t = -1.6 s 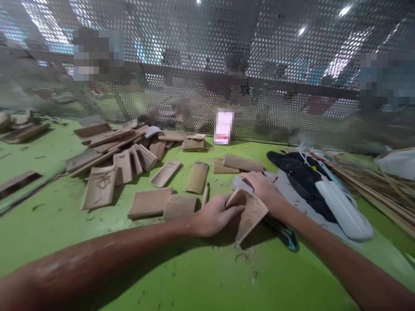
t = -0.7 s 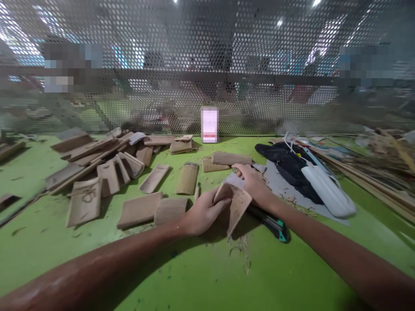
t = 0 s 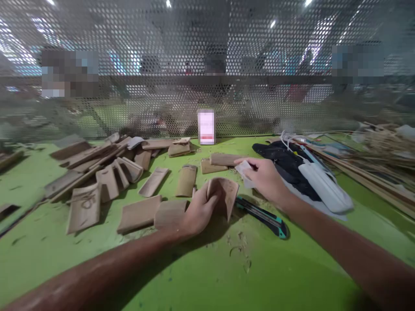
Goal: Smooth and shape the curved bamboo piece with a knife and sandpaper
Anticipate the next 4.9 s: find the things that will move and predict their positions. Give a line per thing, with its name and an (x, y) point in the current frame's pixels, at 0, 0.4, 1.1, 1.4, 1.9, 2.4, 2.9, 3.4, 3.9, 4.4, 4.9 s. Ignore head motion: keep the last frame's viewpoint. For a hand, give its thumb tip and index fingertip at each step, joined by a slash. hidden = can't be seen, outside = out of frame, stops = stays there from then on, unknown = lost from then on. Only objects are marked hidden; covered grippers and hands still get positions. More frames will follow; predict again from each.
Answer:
curved bamboo piece: (222, 197) (222, 202) (215, 214) (221, 207) (215, 218) (218, 214) (219, 214) (218, 209) (218, 203) (217, 197) (223, 198)
small grey sandpaper piece: (246, 172) (227, 185) (214, 201) (219, 187) (216, 198) (219, 196) (220, 193) (214, 210) (220, 200) (230, 199) (246, 188)
left hand: (221, 192)/(224, 190) (225, 201)/(232, 196) (221, 201)/(228, 199) (222, 201)/(228, 200) (218, 203)/(220, 206) (220, 203)/(222, 207) (216, 203)/(217, 207) (217, 209)/(216, 211) (222, 201)/(218, 208) (225, 201)/(233, 201) (224, 197)/(227, 200)
right hand: (241, 169)/(233, 166) (224, 186)/(213, 170) (216, 197)/(203, 184) (220, 189)/(213, 178) (215, 196)/(202, 183) (212, 198)/(214, 188) (211, 201)/(212, 189) (205, 216)/(207, 196) (218, 199)/(212, 182) (230, 201)/(224, 179) (240, 193)/(230, 172)

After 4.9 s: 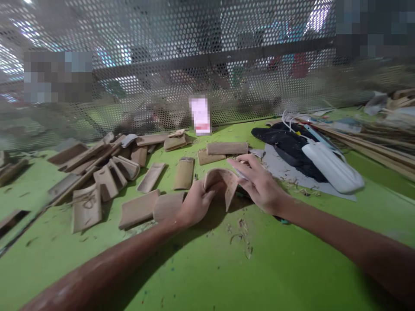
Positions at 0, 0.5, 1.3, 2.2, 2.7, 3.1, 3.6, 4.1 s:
curved bamboo piece: (222, 186) (219, 187) (221, 184) (222, 189) (223, 198) (224, 189) (232, 191) (212, 210)
small grey sandpaper piece: (243, 174) (224, 174) (230, 167) (226, 169) (215, 172) (239, 157) (247, 174) (237, 224)
left hand: (222, 185)/(226, 187) (219, 188)/(225, 192) (221, 186)/(220, 190) (223, 187)/(219, 193) (224, 189)/(221, 193) (232, 190)/(226, 197) (234, 196)/(233, 178) (220, 226)/(232, 199)
right hand: (237, 179)/(225, 159) (213, 176)/(205, 167) (221, 168)/(224, 172) (216, 167)/(218, 179) (209, 172)/(207, 178) (230, 158)/(222, 155) (232, 186)/(233, 183) (232, 227)/(212, 216)

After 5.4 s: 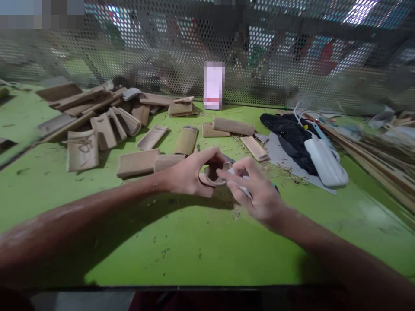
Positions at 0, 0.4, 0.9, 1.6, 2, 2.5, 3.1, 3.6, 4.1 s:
curved bamboo piece: (214, 177) (216, 179) (217, 184) (214, 176) (211, 172) (210, 175) (210, 177) (212, 169) (209, 161)
small grey sandpaper piece: (240, 185) (242, 184) (241, 195) (239, 184) (235, 185) (238, 179) (234, 189) (238, 176) (242, 171)
left hand: (214, 192)/(223, 169) (216, 195)/(224, 171) (219, 198)/(226, 173) (216, 191)/(222, 169) (215, 187)/(219, 166) (214, 190)/(221, 169) (214, 191)/(220, 169) (218, 185)/(218, 164) (219, 174)/(214, 158)
right hand: (230, 185)/(214, 173) (230, 186)/(222, 185) (232, 192)/(219, 180) (239, 191)/(224, 167) (236, 186)/(221, 163) (233, 186)/(220, 168) (232, 190)/(217, 172) (229, 182)/(219, 166) (236, 170)/(229, 165)

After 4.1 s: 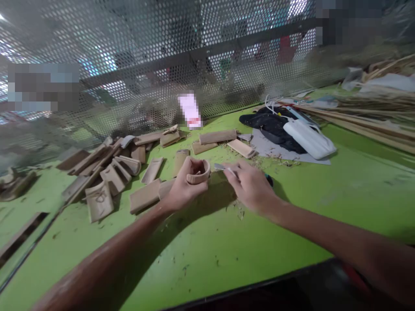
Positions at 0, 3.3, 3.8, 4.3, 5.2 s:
small grey sandpaper piece: (231, 172) (211, 173) (208, 171) (204, 179) (211, 179)
right hand: (224, 173)/(220, 170) (198, 178)/(193, 173) (197, 176)/(192, 171) (199, 179)/(190, 168) (201, 183)/(186, 167)

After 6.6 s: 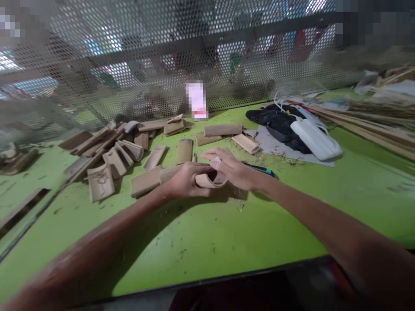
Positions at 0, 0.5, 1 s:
curved bamboo piece: (210, 179) (210, 181) (206, 168)
small grey sandpaper piece: (216, 162) (215, 162) (223, 152)
left hand: (212, 191)/(216, 178) (211, 193)/(215, 182) (214, 187)/(220, 167)
right hand: (206, 163)/(194, 160) (206, 166)/(195, 162) (216, 148)/(198, 148)

